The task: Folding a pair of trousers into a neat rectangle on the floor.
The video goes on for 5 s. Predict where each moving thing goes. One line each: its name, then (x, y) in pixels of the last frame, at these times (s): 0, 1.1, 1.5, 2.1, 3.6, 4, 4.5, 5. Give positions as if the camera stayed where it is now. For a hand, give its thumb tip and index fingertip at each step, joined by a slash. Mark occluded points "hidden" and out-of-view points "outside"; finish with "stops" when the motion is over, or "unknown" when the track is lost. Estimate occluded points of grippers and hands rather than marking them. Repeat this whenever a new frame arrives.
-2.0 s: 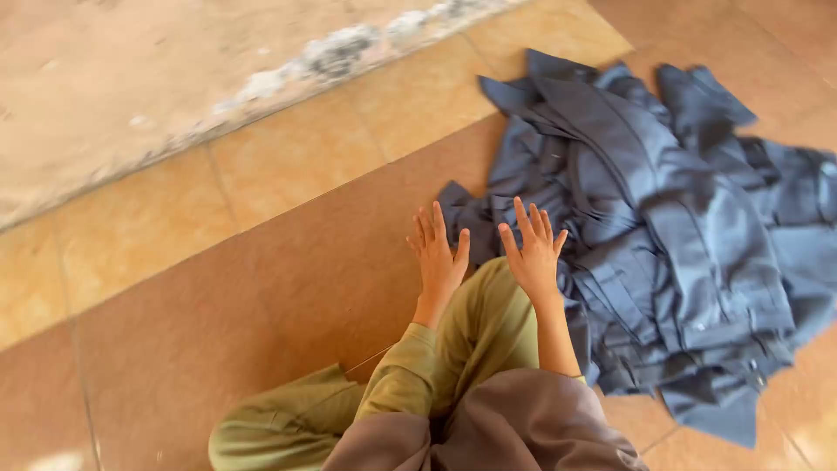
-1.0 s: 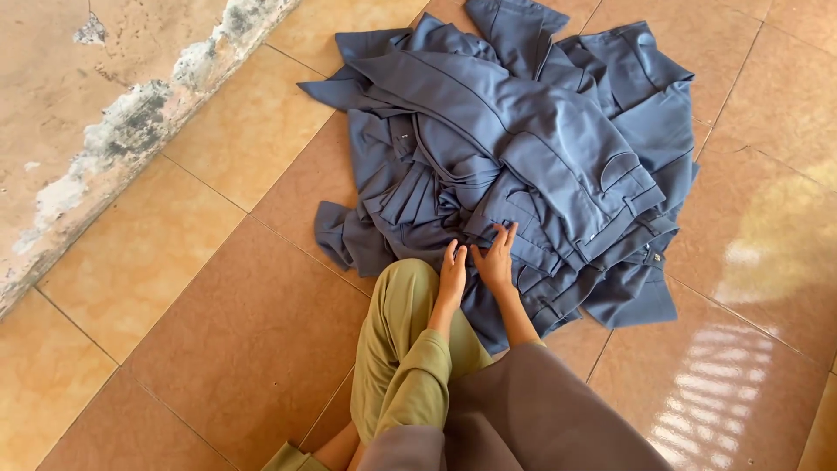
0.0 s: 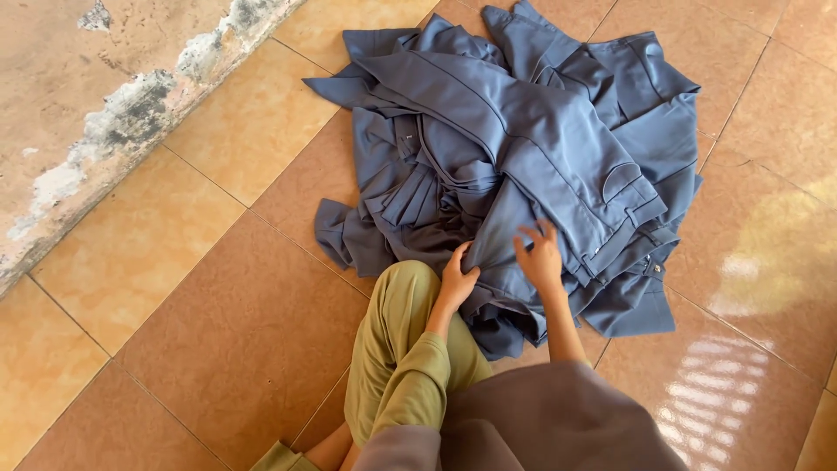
blue-gray trousers: (536, 164) (470, 229) (462, 227) (463, 230) (364, 216) (208, 287) (123, 423) (134, 428)
left hand: (479, 271)/(473, 243) (447, 270)/(447, 261) (493, 286)/(481, 264) (499, 286)/(462, 246) (372, 281)/(352, 256) (285, 338)/(255, 316) (165, 420)/(139, 459) (267, 417)/(233, 411)
right hand: (515, 240)/(519, 230) (456, 289)/(467, 304) (506, 254)/(519, 243) (556, 237)/(552, 217) (437, 186)/(420, 185) (301, 223)/(284, 221) (211, 329)/(226, 303) (299, 379)/(297, 356)

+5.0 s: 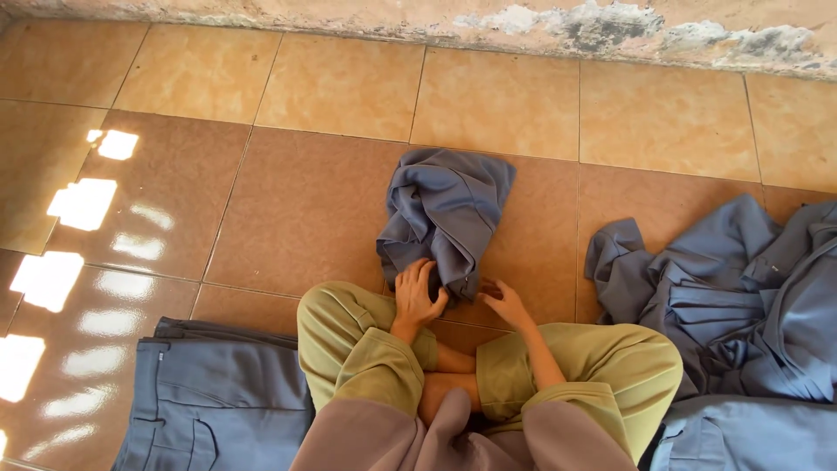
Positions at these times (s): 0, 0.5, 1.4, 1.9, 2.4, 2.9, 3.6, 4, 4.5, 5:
blue-gray trousers: (445, 220) (442, 222) (504, 243) (486, 255) (463, 244) (463, 239) (464, 214) (454, 216) stops
left hand: (444, 290)/(436, 261) (451, 273)/(445, 260) (504, 275)/(498, 259) (449, 290)/(417, 252) (405, 253)/(387, 238) (436, 223)/(403, 207) (524, 250)/(500, 214) (484, 257)/(485, 240) (448, 294)/(442, 288) (400, 251)/(397, 250)
right hand: (475, 294)/(483, 278) (469, 307)/(475, 268) (532, 272)/(523, 266) (568, 278)/(564, 279) (538, 292)/(539, 283) (535, 280)/(555, 273) (516, 300)/(512, 297) (487, 313)/(507, 276) (462, 313)/(497, 267) (563, 279)/(567, 274)

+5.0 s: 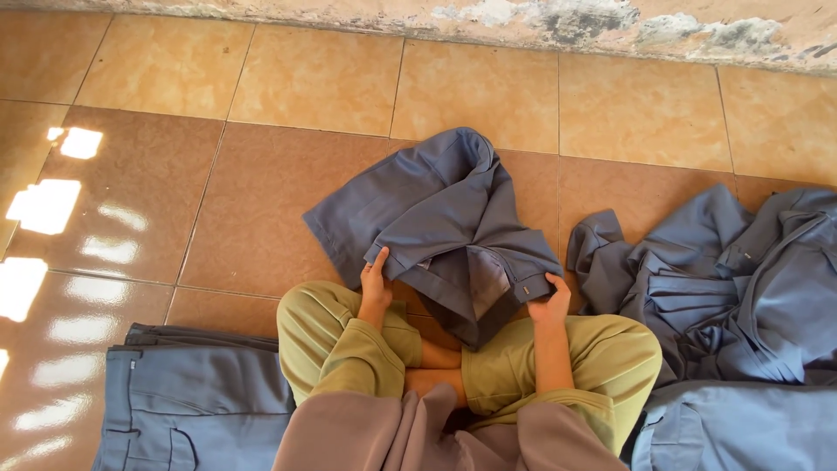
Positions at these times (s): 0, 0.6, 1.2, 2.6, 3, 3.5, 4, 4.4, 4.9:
blue-gray trousers: (438, 216) (437, 216) (438, 214) (413, 227) (464, 228) (472, 202) (473, 211) (475, 208) (433, 209)
left hand: (386, 247)/(384, 247) (384, 244)/(378, 251) (460, 265)/(460, 258) (446, 277)/(485, 279) (366, 198)/(365, 185) (312, 220)/(297, 205) (430, 287)/(433, 263) (415, 251)/(418, 246) (319, 217)/(317, 214)
right hand: (548, 272)/(552, 267) (548, 273)/(546, 267) (526, 261)/(516, 270) (514, 275)/(510, 253) (604, 209)/(604, 189) (521, 265)/(523, 258) (498, 275)/(493, 270) (495, 272)/(492, 267) (514, 274)/(517, 271)

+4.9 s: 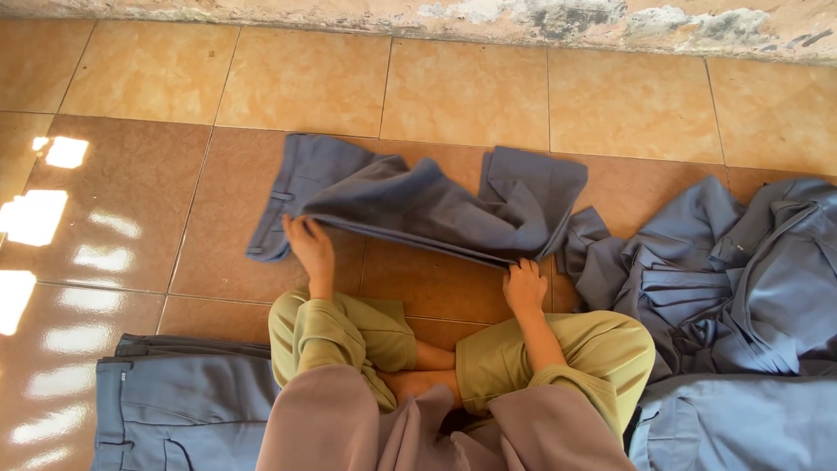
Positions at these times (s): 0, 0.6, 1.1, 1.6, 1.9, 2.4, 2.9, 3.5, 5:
blue-gray trousers: (425, 209) (403, 219) (390, 217) (352, 222) (351, 219) (355, 221) (357, 225) (372, 214) (372, 220)
left hand: (310, 220)/(307, 216) (440, 302)/(429, 251) (393, 256)/(372, 230) (385, 263)/(370, 230) (382, 266)/(377, 236) (372, 261)/(378, 239) (391, 279)/(388, 253) (403, 274)/(403, 246) (438, 268)/(440, 269)
right hand: (508, 273)/(511, 269) (486, 281)/(488, 280) (488, 271)/(494, 259) (499, 261)/(517, 254) (517, 259)/(533, 259) (541, 251)/(554, 252) (540, 244)/(551, 249) (607, 220)/(604, 224) (500, 259)/(501, 248)

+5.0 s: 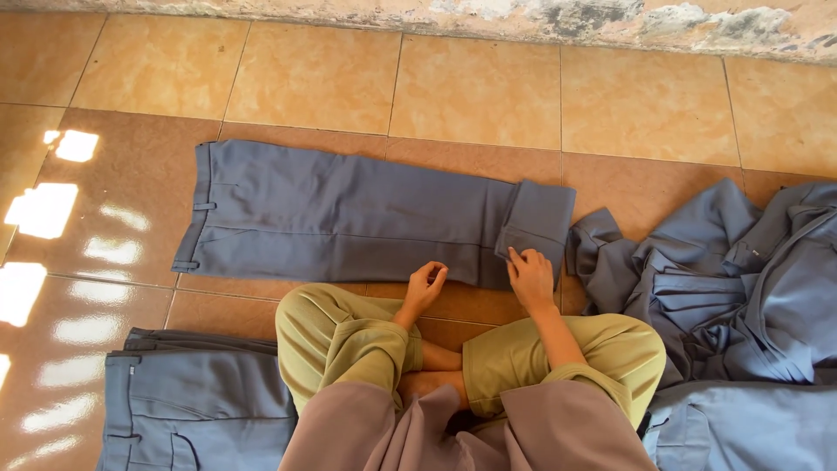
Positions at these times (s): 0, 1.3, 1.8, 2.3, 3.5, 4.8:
blue-gray trousers: (379, 220) (337, 219) (385, 217) (415, 223) (476, 224) (449, 218)
left hand: (445, 269)/(447, 270) (364, 250)/(336, 237) (397, 260)/(391, 237) (385, 257)/(355, 238) (399, 264)/(376, 238) (468, 254)/(463, 238)
right hand: (508, 261)/(509, 249) (481, 279)/(478, 267) (546, 264)/(545, 248) (556, 254)/(563, 266) (564, 243)/(574, 224) (468, 285)/(475, 265)

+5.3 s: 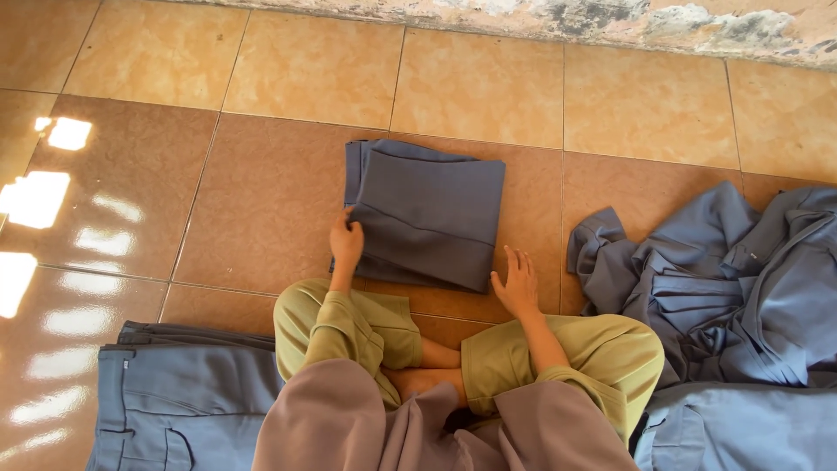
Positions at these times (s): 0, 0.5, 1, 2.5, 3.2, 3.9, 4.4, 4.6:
blue-gray trousers: (425, 216) (415, 217) (449, 213) (458, 222) stops
left hand: (354, 225)/(352, 207) (420, 284)/(412, 290) (407, 254)/(376, 216) (404, 269)/(396, 251) (410, 271)/(393, 248) (410, 269)/(395, 255) (412, 271)/(416, 254) (413, 273)/(423, 254)
right hand: (494, 275)/(506, 246) (479, 285)/(474, 274) (451, 304)/(453, 293) (493, 284)/(512, 278) (488, 294)/(498, 282) (493, 285)/(504, 279) (493, 280)/(501, 274) (492, 279)/(499, 274)

